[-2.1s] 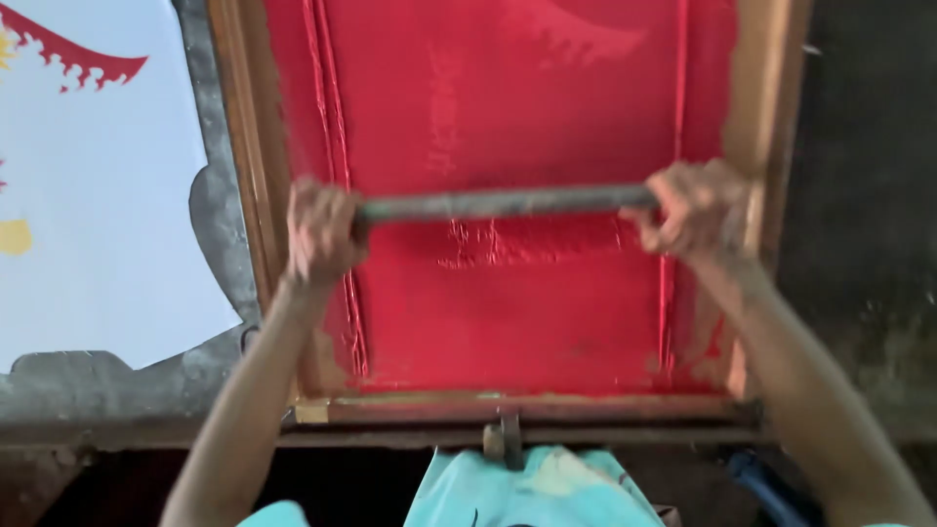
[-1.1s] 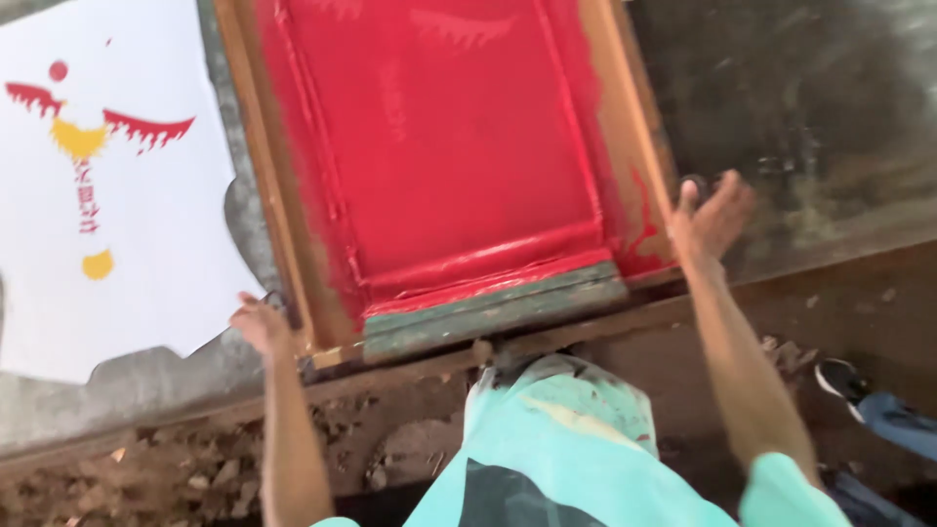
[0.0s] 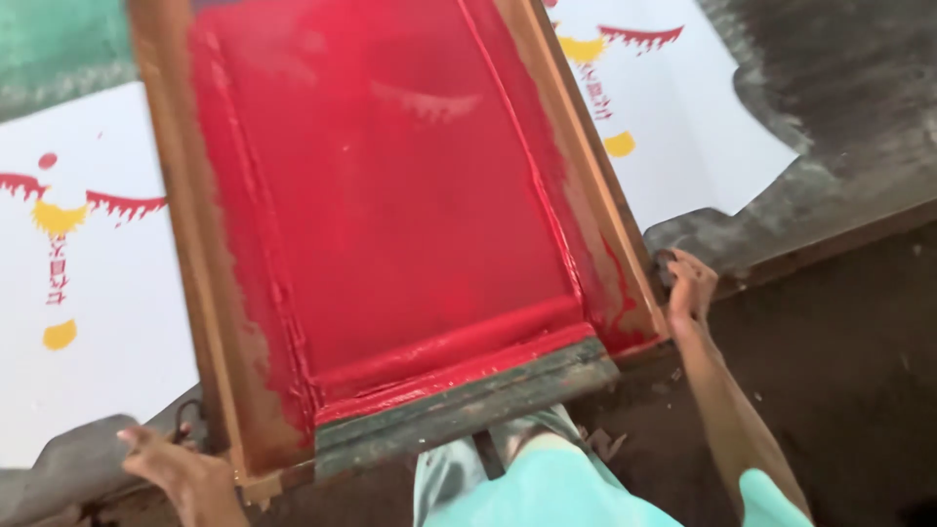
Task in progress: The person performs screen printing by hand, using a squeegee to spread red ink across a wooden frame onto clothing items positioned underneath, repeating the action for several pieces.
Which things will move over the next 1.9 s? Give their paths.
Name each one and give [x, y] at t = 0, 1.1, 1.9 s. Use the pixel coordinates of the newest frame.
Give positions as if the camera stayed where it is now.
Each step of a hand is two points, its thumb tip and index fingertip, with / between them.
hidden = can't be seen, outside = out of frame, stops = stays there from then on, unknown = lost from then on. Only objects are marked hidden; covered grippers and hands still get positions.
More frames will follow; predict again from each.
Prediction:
wooden printing screen with red ink: [388, 183] [424, 297] [405, 294]
left hand: [122, 438]/[150, 434] [247, 486]/[235, 499] [239, 520]/[233, 522]
right hand: [676, 264]/[667, 253] [696, 277]/[692, 270] [632, 301]/[632, 289]

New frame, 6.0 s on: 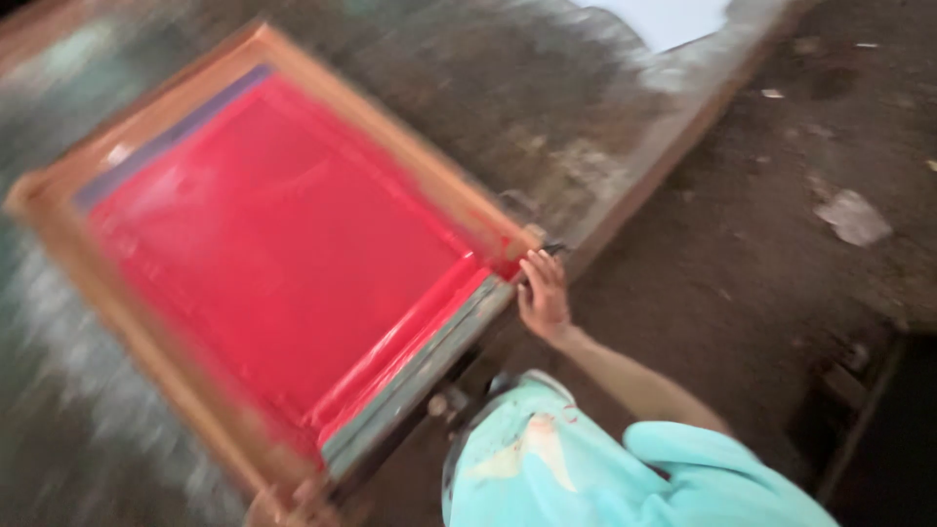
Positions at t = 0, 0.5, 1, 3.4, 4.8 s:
wooden printing screen with red ink: [286, 256] [338, 281] stops
long grey-green squeegee: [417, 373] [462, 381] [460, 394] [247, 180] [227, 180]
left hand: [341, 467]/[311, 469] [391, 477]/[378, 453] [378, 492]/[373, 480] [153, 235]/[146, 228] [126, 248]/[110, 238]
right hand: [523, 289]/[521, 264] [533, 321]/[513, 312] [511, 334]/[506, 320] [332, 148]/[341, 132] [278, 125]/[282, 116]

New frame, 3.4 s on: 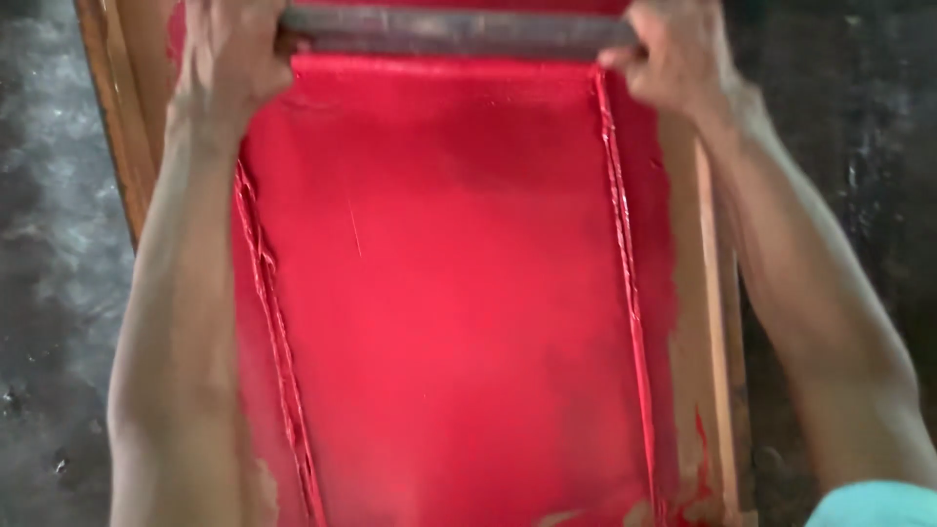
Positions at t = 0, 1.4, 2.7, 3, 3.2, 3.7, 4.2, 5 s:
wooden printing screen with red ink: [447, 278] [447, 278] [447, 278] [447, 278] [447, 278] [447, 278] [447, 278] [411, 228]
long grey-green squeegee: [457, 32] [426, 9] outside [433, 7] [444, 178] [475, 517] outside outside
left hand: [282, 40]/[279, 23] [232, 38]/[215, 10] outside [256, 46]/[237, 33] [299, 186]/[277, 181] outside/[326, 523] outside [52, 523]/[110, 514]
right hand: [609, 88]/[645, 78] outside outside [562, 46]/[615, 36] [561, 181]/[607, 170] [582, 499]/[613, 479] outside/[629, 503] [800, 366]/[761, 368]

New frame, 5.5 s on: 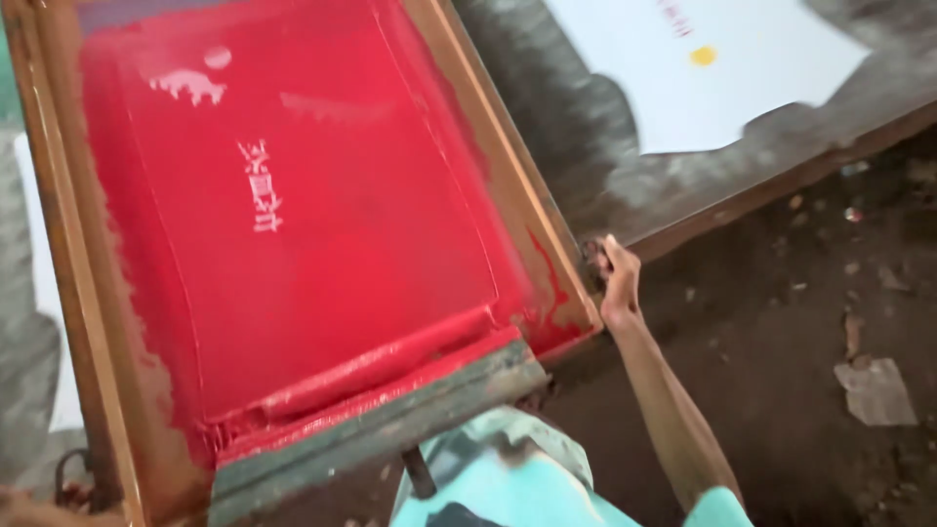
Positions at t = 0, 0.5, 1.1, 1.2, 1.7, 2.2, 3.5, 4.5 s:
wooden printing screen with red ink: [300, 212] [332, 223] [378, 215] [393, 229] [441, 293] [407, 287] [429, 293] [429, 293]
long grey-green squeegee: [381, 432] [381, 432] [381, 432] [381, 432] [381, 432] [381, 432] [463, 406] [324, 133]
left hand: [68, 453]/[112, 452] [57, 465]/[100, 465] [115, 462]/[151, 460] [156, 470]/[186, 470] [257, 497]/[246, 510] outside [383, 468]/[376, 461] [252, 179]/[241, 167]
right hand: [608, 238]/[589, 246] [615, 231]/[598, 240] [639, 185]/[629, 194] [633, 174]/[629, 179] [627, 264]/[634, 267] [608, 281]/[611, 272] [549, 359]/[542, 347] [410, 125]/[421, 116]

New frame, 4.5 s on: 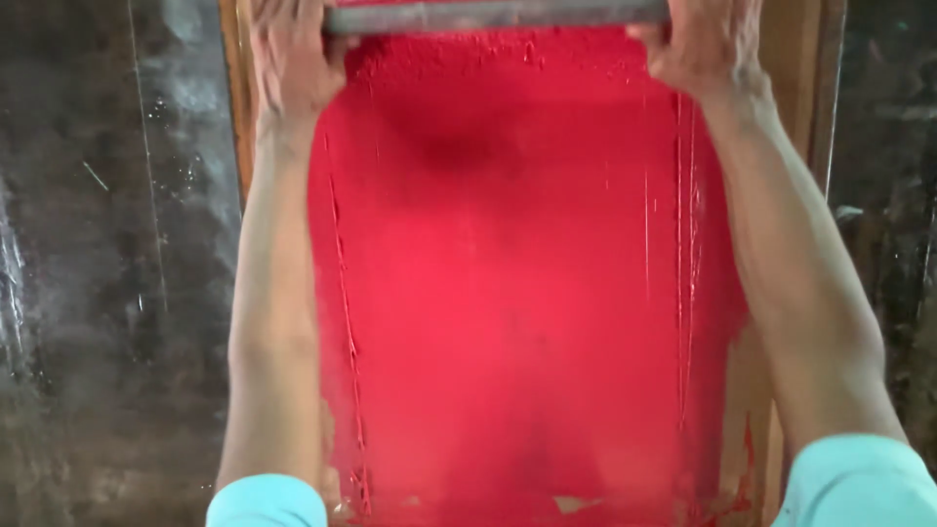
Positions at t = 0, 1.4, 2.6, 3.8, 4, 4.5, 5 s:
wooden printing screen with red ink: [512, 249] [512, 249] [512, 249] [459, 133] [484, 113] [548, 75] [646, 164]
long grey-green squeegee: [495, 16] outside outside outside stops
left hand: [345, 41]/[332, 17] outside outside/[373, 511] unknown
right hand: [643, 40]/[670, 29] outside outside/[637, 516] outside outside outside outside

